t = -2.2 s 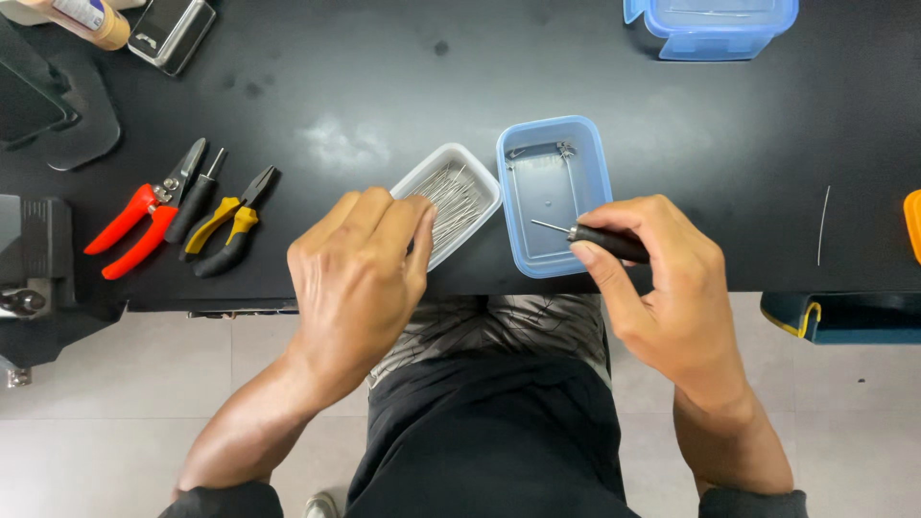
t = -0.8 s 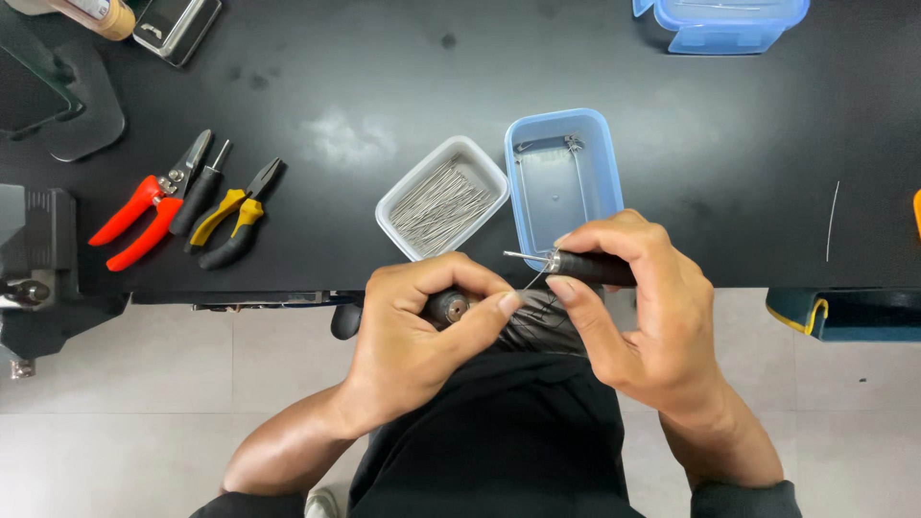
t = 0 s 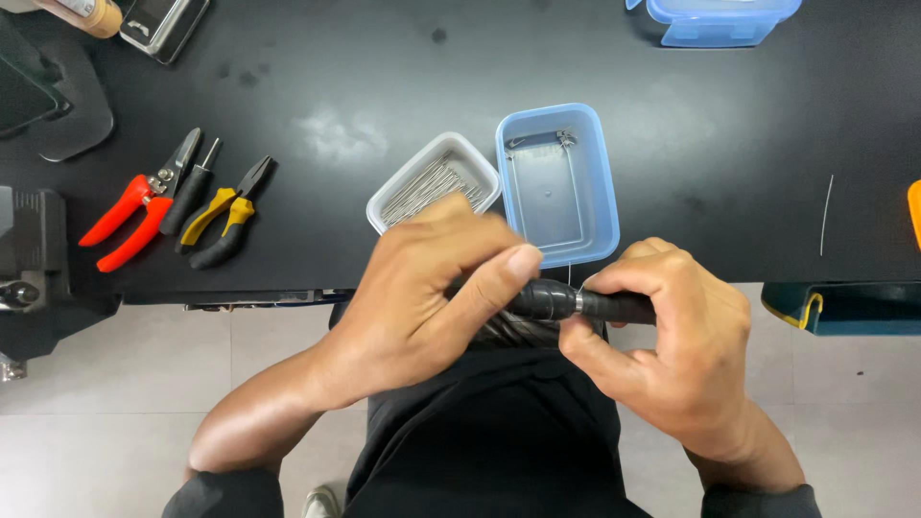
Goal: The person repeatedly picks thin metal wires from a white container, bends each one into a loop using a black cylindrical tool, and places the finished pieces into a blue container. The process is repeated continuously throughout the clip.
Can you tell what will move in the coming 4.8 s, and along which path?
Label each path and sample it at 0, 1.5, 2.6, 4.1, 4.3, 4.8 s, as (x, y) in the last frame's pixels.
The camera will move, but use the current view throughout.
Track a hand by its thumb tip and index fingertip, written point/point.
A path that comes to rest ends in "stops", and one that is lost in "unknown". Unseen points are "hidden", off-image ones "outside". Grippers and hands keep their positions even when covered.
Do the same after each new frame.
black-handled tool with thin metal pin: (616, 307) (626, 341) (635, 289) (567, 272) (577, 289) (600, 304)
black cylindrical winding tool: (541, 299) (539, 346) (506, 283) (447, 300) (459, 315) (535, 301)
thin metal wire: (570, 278) (568, 311) (559, 295) hidden hidden hidden
thin metal wire: hidden hidden hidden (519, 282) (531, 297) (565, 331)
left hand: (523, 257)/(498, 299) (532, 326)/(485, 378) (517, 303)/(523, 277) (511, 290)/(500, 301) (521, 309)/(509, 311) (529, 343)/(566, 268)
right hand: (574, 305)/(605, 284) (612, 365)/(581, 338) (599, 305)/(605, 276) (537, 282)/(551, 254) (551, 303)/(555, 273) (563, 309)/(585, 285)

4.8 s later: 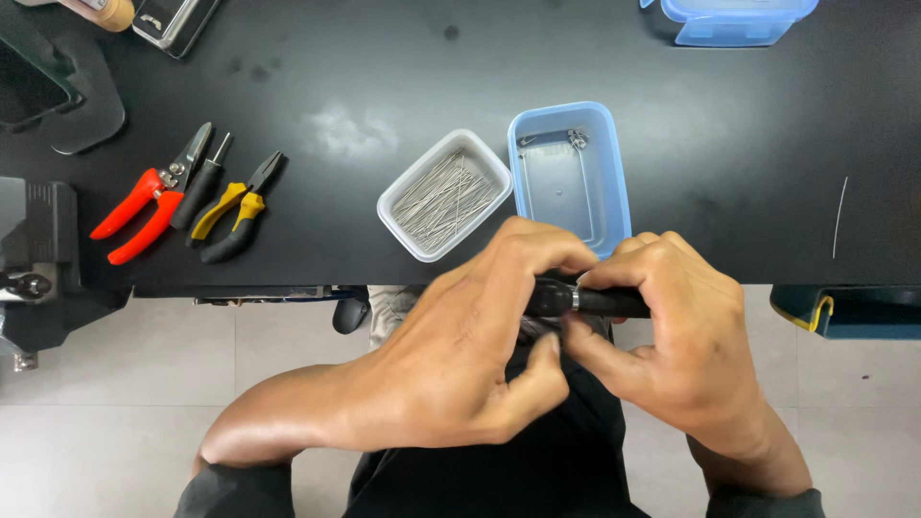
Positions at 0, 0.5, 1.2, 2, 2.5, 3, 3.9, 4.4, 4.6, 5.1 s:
black-handled tool with thin metal pin: (610, 302) (642, 310) (652, 323) (635, 344) (647, 340) (689, 240) (604, 262) (595, 300) (640, 307) (649, 312)
black cylindrical winding tool: (547, 298) (576, 311) (551, 337) (564, 344) (560, 339) (438, 221) (466, 298) (545, 299) (566, 298) (575, 312)
thin metal wire: (577, 328) (618, 369) (592, 286) (601, 338) (599, 338) (563, 190) hidden hidden hidden hidden
thin metal wire: hidden hidden hidden hidden hidden hidden (551, 274) (584, 267) (598, 264) (634, 256)
left hand: (541, 339)/(580, 264) (547, 321)/(582, 299) (544, 317)/(548, 333) (567, 370)/(580, 322) (564, 369)/(586, 314) (453, 238)/(452, 199) (533, 292)/(527, 298) (543, 331)/(585, 269) (547, 257)/(534, 290) (566, 337)/(586, 287)
right hand: (572, 307)/(595, 283) (614, 329)/(587, 231) (622, 336)/(583, 325) (629, 353)/(585, 305) (620, 359)/(623, 318) (659, 239)/(671, 222) (575, 271)/(590, 244) (558, 305)/(586, 278) (593, 297)/(621, 287) (606, 327)/(629, 284)

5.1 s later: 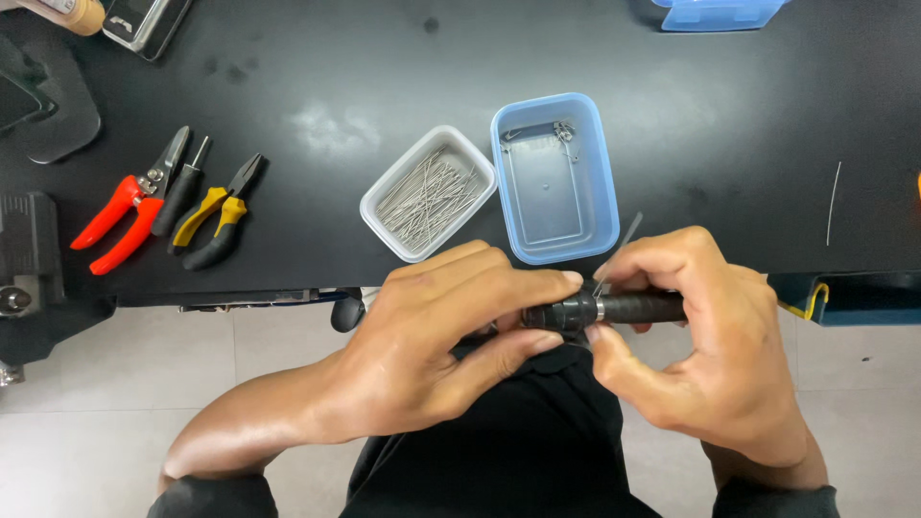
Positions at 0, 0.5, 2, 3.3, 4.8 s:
black-handled tool with thin metal pin: (638, 308) (614, 304) hidden (621, 226) (622, 304)
black cylindrical winding tool: (558, 312) (533, 315) (553, 338) hidden (545, 307)
thin metal wire: (619, 252) hidden (574, 300) (573, 160) (573, 160)
left hand: (550, 338)/(569, 286) (526, 284)/(504, 346) (551, 314)/(517, 381) (421, 191)/(407, 215) (547, 336)/(553, 288)
right hand: (595, 324)/(616, 279) (595, 318)/(554, 307) (614, 334)/(575, 327) (593, 227)/(602, 211) (583, 319)/(582, 252)

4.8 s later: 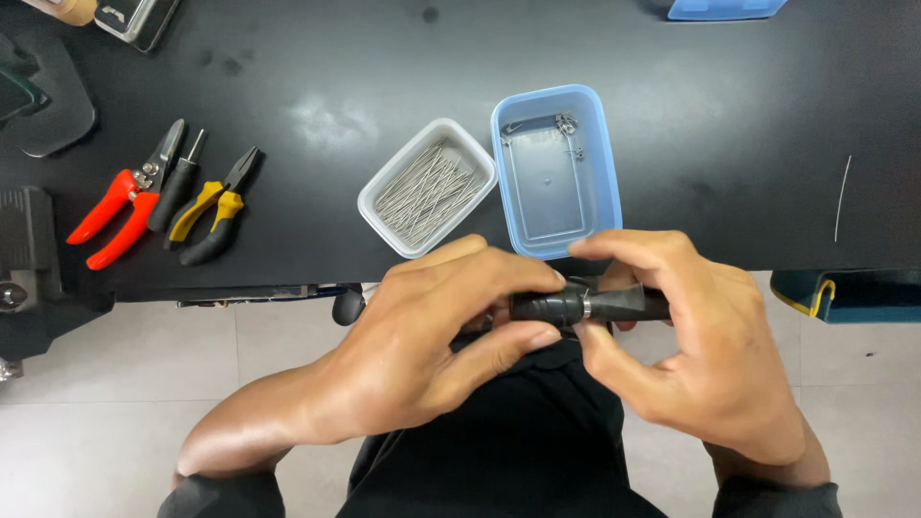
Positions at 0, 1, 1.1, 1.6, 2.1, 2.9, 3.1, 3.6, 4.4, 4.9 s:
black-handled tool with thin metal pin: (625, 304) (630, 324) (621, 330) (621, 335) (637, 328) (682, 224) (644, 237) (580, 245) (616, 292) (634, 297)
black cylindrical winding tool: (545, 307) (542, 324) (544, 336) (556, 341) (539, 328) (422, 202) (428, 220) (446, 272) (513, 294) (566, 298)
thin metal wire: (583, 319) (593, 347) (576, 359) (579, 356) (574, 344) hidden hidden hidden hidden hidden
thin metal wire: hidden hidden hidden hidden hidden hidden hidden (517, 238) (541, 299) (588, 254)
left hand: (547, 337)/(554, 287) (549, 362)/(547, 305) (550, 352)/(560, 315) (546, 349)/(567, 330) (550, 359)/(571, 311) (434, 215)/(440, 185) (428, 194)/(404, 203) (513, 262)/(508, 275) (511, 313)/(548, 237) (549, 286)/(505, 318)
right hand: (584, 318)/(583, 249) (601, 347)/(590, 287) (607, 344)/(561, 290) (610, 346)/(563, 295) (600, 348)/(613, 307) (651, 220)/(661, 209) (614, 235)/(621, 222) (549, 258)/(565, 224) (558, 294)/(596, 272) (584, 282)/(616, 279)

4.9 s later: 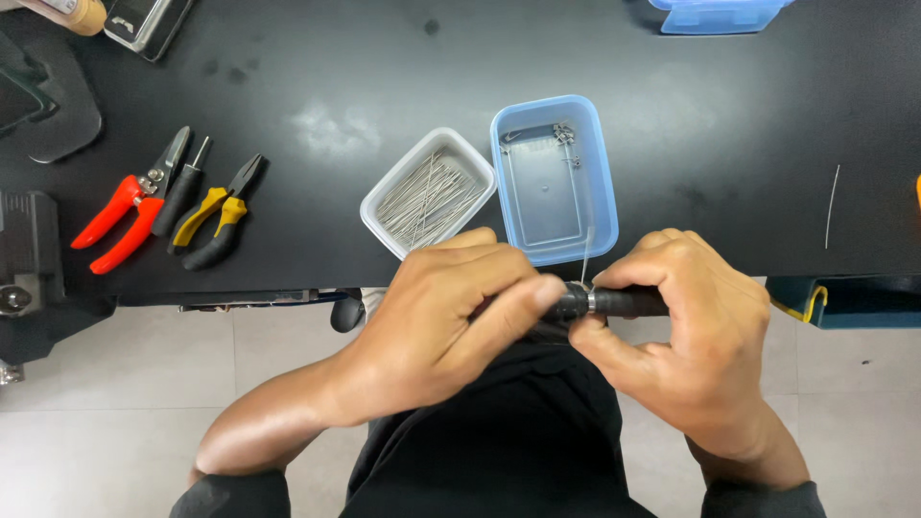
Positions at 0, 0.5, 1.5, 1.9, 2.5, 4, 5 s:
black-handled tool with thin metal pin: (630, 301) hidden hidden hidden (628, 323) (598, 294) (614, 301)
black cylindrical winding tool: (564, 301) (535, 324) (537, 331) (524, 325) (535, 318) (467, 331) (540, 303)
thin metal wire: (586, 259) (555, 281) (560, 297) (566, 303) (571, 326) hidden hidden
thin metal wire: hidden hidden hidden hidden hidden (545, 306) (575, 265)
left hand: (548, 290)/(505, 321) (528, 298)/(533, 314) (530, 304)/(485, 365) (540, 334)/(549, 329) (540, 347)/(556, 298) (527, 325)/(522, 327) (543, 359)/(588, 267)
right hand: (582, 287)/(613, 284) (591, 323)/(549, 301) (600, 333)/(559, 319) (603, 341)/(562, 316) (600, 344)/(596, 303) (557, 307)/(580, 272) (572, 313)/(606, 279)

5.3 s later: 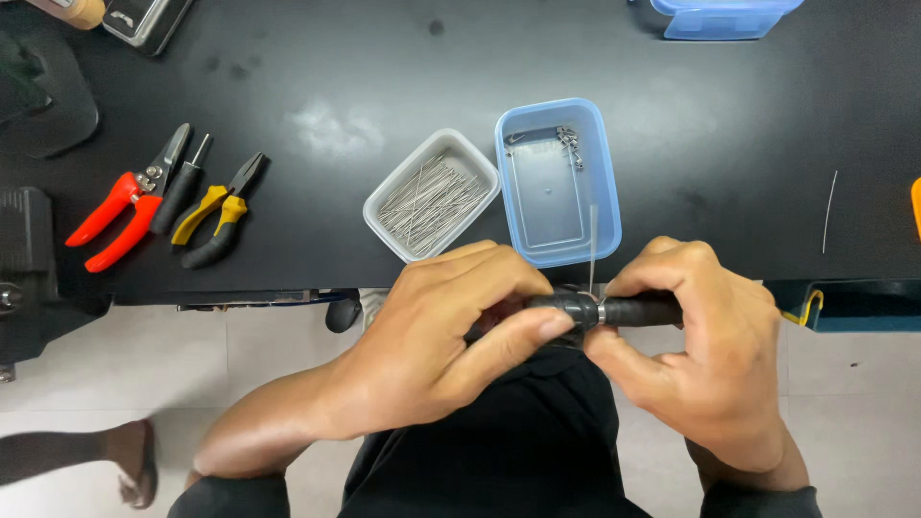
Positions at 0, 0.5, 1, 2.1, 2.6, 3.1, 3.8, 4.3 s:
black-handled tool with thin metal pin: (638, 311) (631, 321) (624, 332) (639, 343) (673, 256) (640, 247) (611, 233) (600, 232)
black cylindrical winding tool: (561, 308) (539, 332) (541, 330) (542, 343) (461, 246) (415, 218) (406, 214) (417, 241)
thin metal wire: (593, 255) (554, 289) (573, 292) (578, 358) (584, 232) (572, 187) stops
left hand: (556, 318)/(541, 319) (535, 325)/(508, 346) (538, 339)/(533, 321) (555, 370)/(579, 322) (482, 268)/(477, 230) (425, 193)/(417, 207) (425, 199)/(416, 198) (458, 215)/(457, 223)
right hand: (591, 312)/(627, 289) (596, 335)/(560, 317) (593, 346)/(590, 312) (606, 359)/(618, 321) (644, 256)/(657, 239) (613, 245)/(623, 233) (579, 239)/(596, 214) (570, 237)/(588, 212)

